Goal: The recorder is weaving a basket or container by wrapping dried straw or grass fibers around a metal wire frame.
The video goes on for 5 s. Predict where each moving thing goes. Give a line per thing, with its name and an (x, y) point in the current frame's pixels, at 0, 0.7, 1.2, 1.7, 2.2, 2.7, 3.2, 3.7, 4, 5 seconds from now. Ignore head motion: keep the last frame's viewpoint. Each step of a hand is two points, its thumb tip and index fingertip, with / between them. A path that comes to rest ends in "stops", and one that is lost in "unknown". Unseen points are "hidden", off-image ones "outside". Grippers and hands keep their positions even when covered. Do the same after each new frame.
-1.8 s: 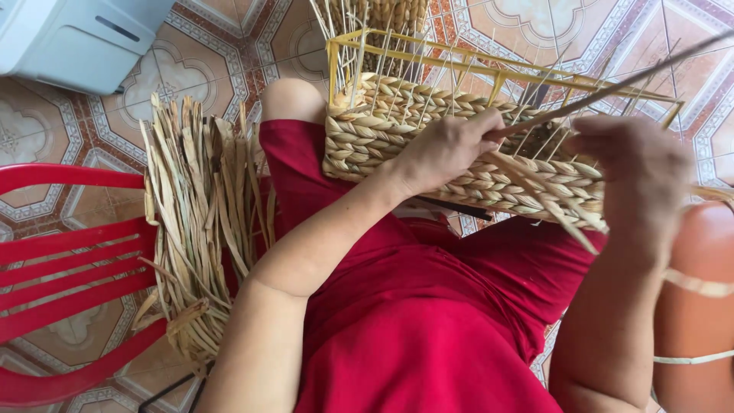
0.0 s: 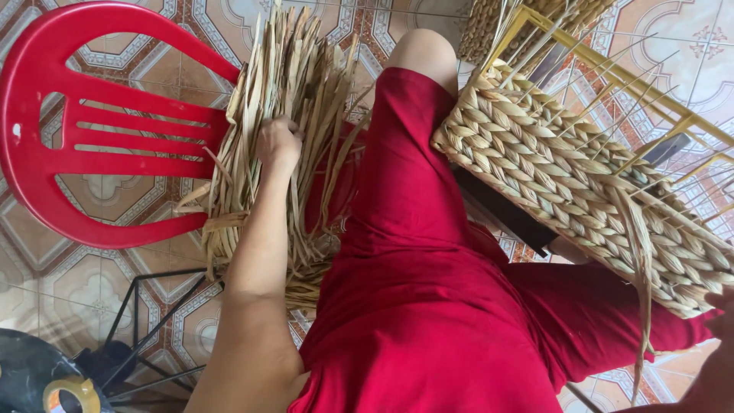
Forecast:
woven basket with yellow wire frame: (602, 172) (617, 164) (662, 183) (654, 191) (669, 184) (659, 183) (652, 181) (646, 178) (630, 175) (650, 188)
dried straw strand: hidden hidden (712, 236) (719, 239) outside outside outside outside hidden hidden
left hand: (300, 134)/(294, 129) (442, 125)/(454, 117) (596, 196)/(602, 188) (656, 204)/(665, 193) (633, 216)/(645, 209) (661, 192)/(668, 175) (646, 201)/(657, 181) (661, 196)/(658, 194) (652, 214)/(659, 212) (669, 234)/(669, 222)
right hand: (725, 313)/(722, 307) (619, 242)/(636, 209) outside outside (636, 211)/(666, 192) (634, 259)/(650, 257) (704, 227)/(715, 216) outside outside outside

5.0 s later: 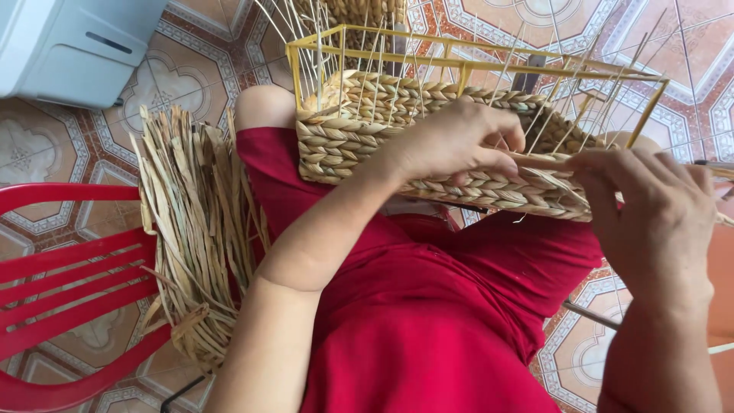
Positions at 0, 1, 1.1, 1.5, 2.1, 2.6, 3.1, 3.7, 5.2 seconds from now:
woven basket with yellow wire frame: (468, 126) (459, 125) (456, 120) (456, 126) (459, 124) (458, 123) (452, 121) (454, 127) (448, 127)
left hand: (516, 152)/(512, 141) (507, 141)/(513, 136) (516, 134)/(521, 132) (525, 147)/(528, 141) (525, 148)/(520, 114) (536, 161)/(528, 155) (508, 139)/(515, 126) (535, 152)/(539, 146) (529, 141)/(539, 128)
right hand: (575, 170)/(579, 167) (586, 147)/(579, 150) (548, 164)/(542, 158) (567, 182)/(594, 170) (584, 218)/(610, 204) (638, 177)/(630, 158) (555, 117)/(555, 108) (607, 174)/(630, 135) (589, 129)/(587, 121)

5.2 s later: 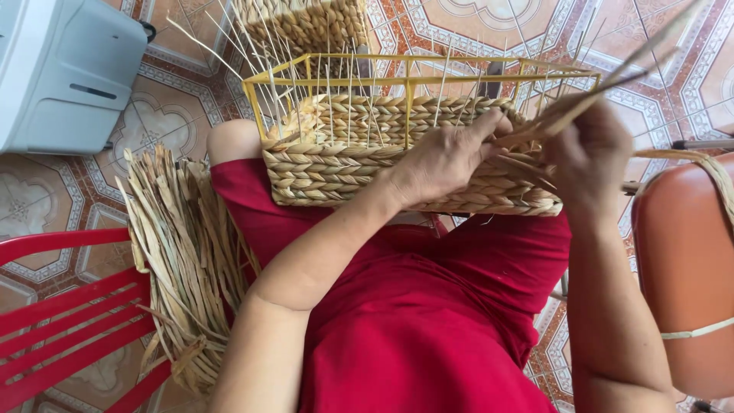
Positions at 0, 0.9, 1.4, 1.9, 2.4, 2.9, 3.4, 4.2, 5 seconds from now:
left hand: (495, 141)/(502, 128) (500, 132)/(498, 121) (537, 154)/(533, 152) (520, 144)/(515, 129) (538, 142)/(533, 140) (543, 133)/(547, 131) (532, 144)/(542, 125) (519, 131)/(517, 132) (516, 137)/(518, 139)
right hand: (547, 124)/(545, 117) (596, 182)/(620, 173) (590, 181)/(589, 164) (542, 138)/(540, 118) (617, 168)/(590, 162) (578, 171)/(592, 161) (568, 182)/(575, 173) (554, 164)/(558, 160) (572, 148)/(581, 136)

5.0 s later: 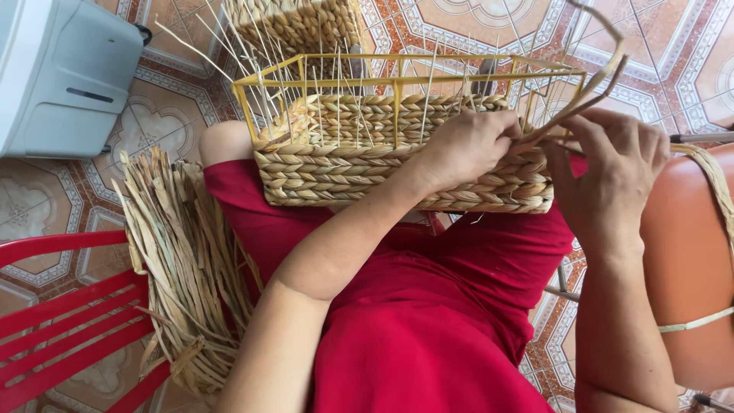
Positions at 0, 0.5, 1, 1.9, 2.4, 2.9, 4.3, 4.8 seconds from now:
woven basket with yellow wire frame: (407, 135) (405, 136) (403, 135) (403, 135) (401, 133) (399, 135) (441, 138) (435, 134)
left hand: (507, 137)/(510, 138) (527, 141)/(526, 138) (525, 144)/(524, 136) (544, 143)/(551, 141) (520, 124)/(527, 112) (554, 142)/(542, 138) (153, 213)/(150, 200) (185, 251)/(182, 248)
right hand: (562, 146)/(570, 133) (576, 176)/(584, 172) (555, 145)/(552, 136) (586, 154)/(610, 125) (602, 170)/(618, 163) (625, 151)/(620, 150) (649, 134)/(640, 145) unknown

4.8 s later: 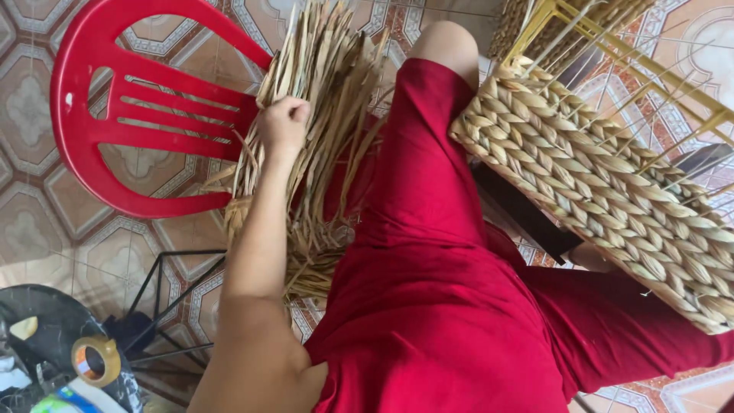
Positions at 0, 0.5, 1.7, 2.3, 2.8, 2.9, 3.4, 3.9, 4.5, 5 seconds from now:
woven basket with yellow wire frame: (608, 173) (614, 166) (680, 159) (641, 152) (639, 149) (640, 147) (637, 149) outside (686, 240) (691, 247)
long pale straw strand: hidden (297, 46) outside outside outside outside outside outside (564, 398) outside
left hand: (305, 105)/(304, 101) (290, 94)/(289, 92) outside outside outside outside outside outside (549, 207)/(553, 177) (546, 203)/(554, 196)

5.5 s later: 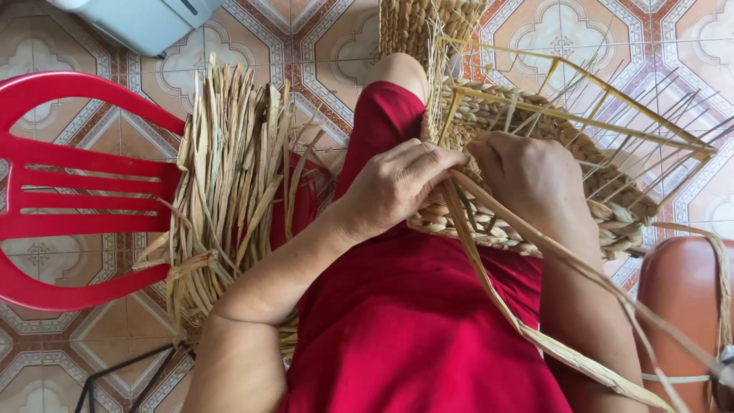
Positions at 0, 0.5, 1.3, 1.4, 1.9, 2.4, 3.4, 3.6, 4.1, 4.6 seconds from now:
long pale straw strand: (528, 330) (509, 337) (518, 326) (515, 329) (514, 323) (624, 278) (623, 224) (622, 250) (654, 218) hidden
left hand: (449, 170)/(459, 156) (462, 151)/(460, 143) (455, 158)/(476, 151) (463, 159)/(476, 153) (466, 156)/(474, 155) (459, 174)/(475, 175) (471, 172)/(479, 150) (463, 169)/(478, 150) (483, 158)/(489, 152) (473, 149)/(479, 133)
right hand: (475, 148)/(478, 151) (493, 184)/(493, 188) (495, 201)/(500, 173) (480, 227)/(486, 190) (468, 232)/(481, 198) (516, 210)/(512, 199) (509, 169)/(498, 145) (503, 158)/(506, 152) (521, 194)/(547, 184) (560, 208)/(573, 201)

